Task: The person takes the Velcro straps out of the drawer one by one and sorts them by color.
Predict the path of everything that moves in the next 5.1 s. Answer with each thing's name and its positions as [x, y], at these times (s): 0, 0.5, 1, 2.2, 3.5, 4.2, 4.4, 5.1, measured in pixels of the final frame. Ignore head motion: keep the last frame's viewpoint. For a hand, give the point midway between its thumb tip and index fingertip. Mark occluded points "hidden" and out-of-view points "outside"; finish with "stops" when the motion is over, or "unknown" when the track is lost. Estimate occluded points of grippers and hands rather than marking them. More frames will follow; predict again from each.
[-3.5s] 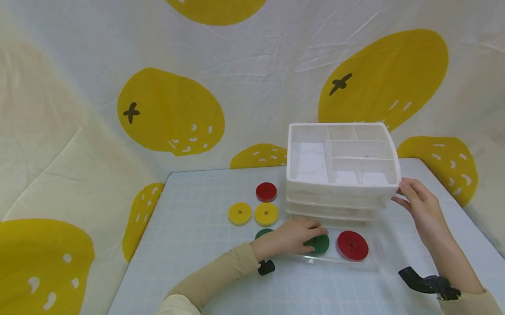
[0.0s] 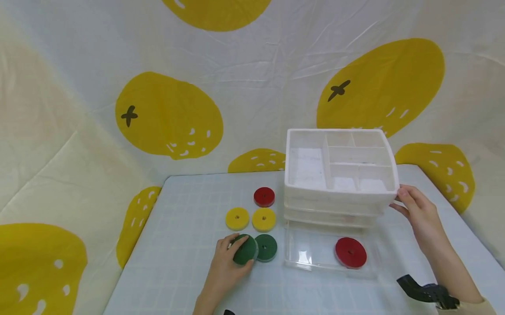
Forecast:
green Velcro strap roll: [245, 249] [234, 248] stops
left hand: [250, 252] [239, 251] [238, 249] [240, 246] [308, 235] [343, 242] [351, 245] [362, 252]

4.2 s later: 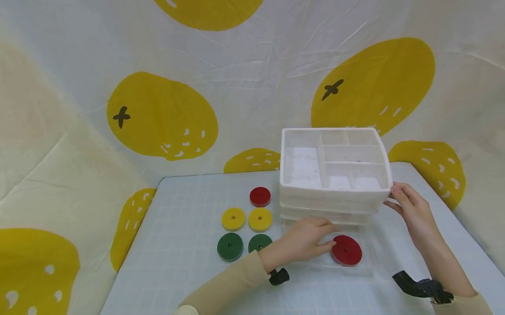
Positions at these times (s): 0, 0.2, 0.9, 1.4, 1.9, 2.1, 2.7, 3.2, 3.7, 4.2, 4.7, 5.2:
red Velcro strap roll: [346, 250] [346, 250] [347, 251] [348, 253] [348, 253] [349, 254] [345, 252] [343, 249] [338, 247] [328, 242] [293, 242] [257, 224]
left hand: [339, 240] [346, 243] [358, 249] [356, 258] [355, 263] [356, 263] [351, 261] [350, 260] [345, 258] [334, 253] [300, 248] [261, 227]

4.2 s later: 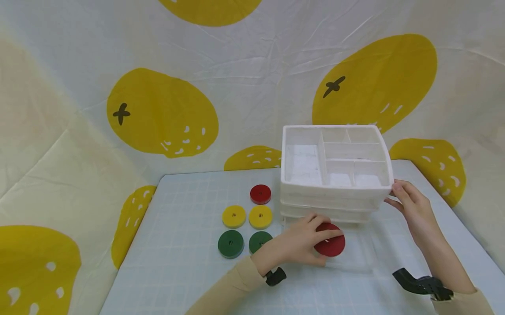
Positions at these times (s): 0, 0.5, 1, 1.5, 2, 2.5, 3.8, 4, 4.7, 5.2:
red Velcro strap roll: [329, 240] [294, 240] [257, 221] [243, 201] [238, 190] [238, 192] stops
left hand: [335, 250] [301, 246] [262, 225] [246, 203] [241, 191] [241, 192] [241, 199] [246, 205] [267, 245] [277, 269]

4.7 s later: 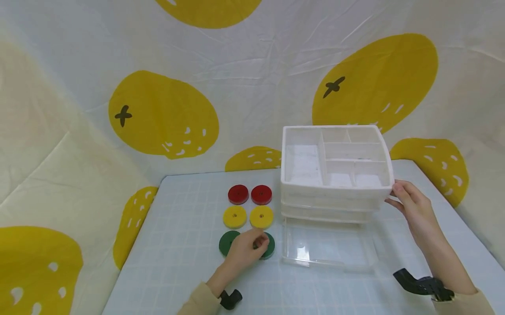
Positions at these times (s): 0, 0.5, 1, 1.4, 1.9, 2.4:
left hand: [267, 245] [278, 269] [307, 285] [324, 278] [328, 270] unknown

